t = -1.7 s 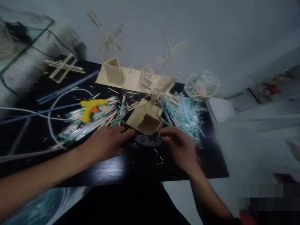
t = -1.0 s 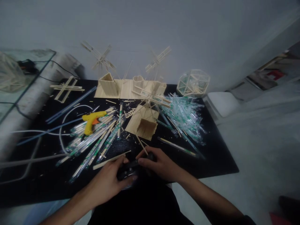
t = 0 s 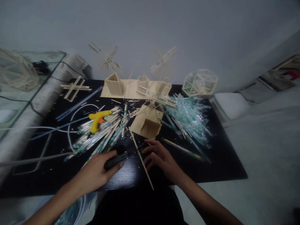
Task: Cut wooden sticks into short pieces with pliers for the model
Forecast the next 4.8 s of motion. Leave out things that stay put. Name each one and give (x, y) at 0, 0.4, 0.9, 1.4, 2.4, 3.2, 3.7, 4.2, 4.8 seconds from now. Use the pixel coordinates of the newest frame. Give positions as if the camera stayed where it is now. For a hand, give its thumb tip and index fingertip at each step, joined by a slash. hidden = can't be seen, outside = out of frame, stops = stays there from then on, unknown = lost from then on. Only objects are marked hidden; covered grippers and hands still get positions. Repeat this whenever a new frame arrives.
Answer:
black cutting pliers: (117, 159) (125, 163) (127, 157) (125, 143) (134, 142) (129, 146) (135, 151) (135, 151) (130, 144)
thin wooden stick: (142, 160) (147, 165) (149, 157) (145, 158) (140, 169) (153, 159) (153, 162) (154, 162) (148, 159)
short wooden stick piece: hidden hidden hidden hidden (138, 165) hidden hidden hidden (130, 164)
left hand: (122, 164)/(119, 166) (128, 165)/(120, 166) (126, 159)/(115, 164) (131, 150)/(129, 150) (140, 155)/(136, 157) (119, 153)/(121, 149) (118, 155)/(123, 147) (119, 155)/(124, 147) (133, 152)/(132, 155)
right hand: (151, 153)/(145, 142) (141, 151)/(138, 158) (145, 147)/(146, 154) (140, 150)/(140, 155) (140, 158)/(142, 156) (147, 146)/(145, 149) (148, 147)/(147, 152) (147, 148)/(146, 151) (146, 146)/(146, 149)

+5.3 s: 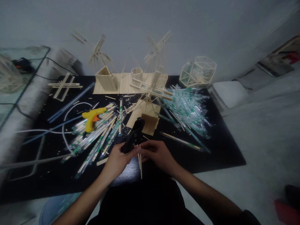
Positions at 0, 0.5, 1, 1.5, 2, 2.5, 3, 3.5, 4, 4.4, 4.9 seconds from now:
black cutting pliers: (133, 136) (131, 136) (126, 134) (130, 137) (129, 152) (133, 163) (132, 164) (125, 145) (127, 142) (127, 143) (117, 131)
thin wooden stick: (141, 164) (139, 163) (138, 165) (148, 147) (144, 143) (144, 142) (141, 144) hidden hidden hidden (138, 148)
short wooden stick piece: (139, 160) (137, 159) (136, 160) (149, 148) (145, 139) (143, 141) (140, 143) hidden hidden hidden hidden
left hand: (142, 148)/(135, 153) (141, 149)/(135, 153) (138, 145)/(134, 151) (138, 146)/(137, 156) (139, 158)/(136, 155) (133, 164)/(134, 158) (131, 164)/(132, 158) (137, 149)/(134, 145) (139, 150)/(134, 148) (139, 150)/(135, 149) (137, 146)/(130, 144)
right hand: (138, 151)/(138, 149) (138, 156)/(136, 144) (142, 154)/(137, 146) (145, 148)/(143, 149) (143, 143)/(141, 142) (141, 149)/(139, 148) (139, 152)/(138, 151) (139, 148)/(136, 149) (139, 151)/(135, 150) (139, 152)/(135, 150) (137, 152)/(134, 153)

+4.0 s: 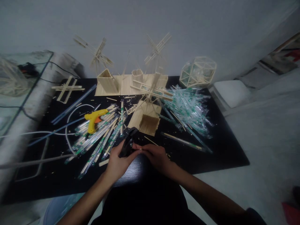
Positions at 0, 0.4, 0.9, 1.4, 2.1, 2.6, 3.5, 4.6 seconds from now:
black cutting pliers: (128, 142) (129, 144) (119, 132) (120, 130) (122, 132) (121, 133) (120, 135) (129, 149)
thin wooden stick: hidden hidden (139, 148) (139, 150) (140, 151) (139, 151) (139, 152) (139, 155)
short wooden stick piece: hidden hidden hidden (141, 155) (141, 156) (140, 157) (141, 157) (143, 164)
left hand: (141, 151)/(136, 149) (141, 151)/(137, 150) (139, 147)/(132, 145) (138, 145)/(132, 141) (139, 145)/(132, 143) (138, 145)/(132, 144) (133, 147)/(130, 145) (116, 154)/(131, 141)
right hand: (141, 152)/(136, 151) (141, 152)/(137, 151) (138, 152)/(136, 153) (138, 158)/(138, 159) (137, 155)/(138, 158) (136, 156)/(136, 157) (137, 157)/(139, 160) (138, 161)/(139, 166)

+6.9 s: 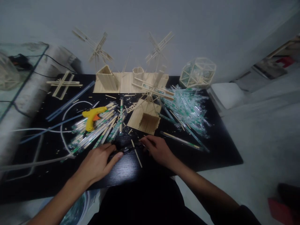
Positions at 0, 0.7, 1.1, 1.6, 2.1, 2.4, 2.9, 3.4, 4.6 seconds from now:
black cutting pliers: (125, 148) (115, 150) (112, 147) (109, 141) (99, 136) (117, 125) (108, 130) (114, 166) (115, 153)
thin wooden stick: (137, 154) (145, 146) (145, 146) (145, 146) (145, 146) (143, 144) (142, 143) (145, 147) (145, 147)
clear and green chopstick wrapper: (121, 116) (121, 116) (121, 116) (121, 116) (121, 116) (121, 116) (118, 115) (137, 153) (132, 143)
long wooden chopstick: hidden hidden hidden hidden hidden hidden (118, 115) (137, 153) hidden
long wooden chopstick: hidden hidden hidden hidden hidden hidden (117, 115) (136, 152) hidden
left hand: (120, 152)/(116, 155) (117, 152)/(109, 155) (118, 149)/(112, 151) (115, 146)/(111, 147) (106, 139)/(101, 141) (121, 130)/(115, 132) (115, 137)/(112, 137) (122, 169)/(122, 170) (112, 157)/(114, 154)
right hand: (141, 139)/(139, 144) (151, 138)/(153, 140) (154, 137)/(154, 136) (147, 141)/(147, 139) (147, 141)/(145, 141) (144, 143)/(148, 148) (140, 146)/(143, 150) (153, 133)/(147, 135) unknown

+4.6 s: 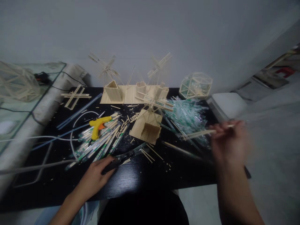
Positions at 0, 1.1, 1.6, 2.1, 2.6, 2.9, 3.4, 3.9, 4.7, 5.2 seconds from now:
black cutting pliers: (117, 162) (95, 152) (80, 152) (114, 149) (104, 144) (102, 144) (99, 146) (117, 150) (128, 149) (128, 147)
clear and green chopstick wrapper: (134, 152) (127, 147) (127, 147) (127, 147) (127, 147) (127, 147) (127, 147) (127, 147) hidden hidden
long wooden chopstick: hidden (174, 151) (174, 150) (152, 146) (143, 148) (143, 148) (144, 148) (153, 150) (144, 151) (143, 151)
long wooden chopstick: hidden (171, 150) (163, 147) stops
left hand: (114, 166)/(117, 163) (105, 155)/(99, 159) (92, 156)/(87, 158) (123, 156)/(124, 156) (119, 149)/(117, 155) (118, 150)/(116, 156) (117, 151)/(114, 158) (128, 155)/(127, 162) (127, 157)/(124, 142) (130, 154)/(122, 141)

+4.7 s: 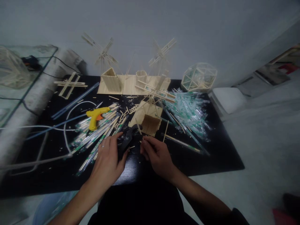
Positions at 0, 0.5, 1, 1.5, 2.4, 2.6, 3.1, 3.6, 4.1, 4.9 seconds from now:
black cutting pliers: (127, 140) (127, 138) (128, 138) (124, 136) (125, 134) (125, 135) (126, 137) (126, 137) (125, 135) (124, 141)
long wooden chopstick: (143, 142) (143, 143) (143, 151) (136, 153) (136, 151) (138, 151) (139, 142) stops
left hand: (126, 148)/(123, 134) (129, 145)/(121, 132) (131, 144)/(123, 133) (128, 143)/(120, 132) (127, 141)/(120, 131) (128, 143)/(119, 136) (131, 146)/(121, 139) (132, 145)/(121, 139) (129, 144)/(120, 139) (124, 152)/(119, 139)
right hand: (142, 140)/(142, 153) (142, 141)/(137, 144) (139, 142)/(135, 147) (133, 148)/(130, 153) (132, 146)/(131, 154) (132, 141)/(132, 142) (131, 141)/(135, 144) (131, 139)/(140, 144) (128, 143)/(139, 149) (136, 141)/(136, 150)

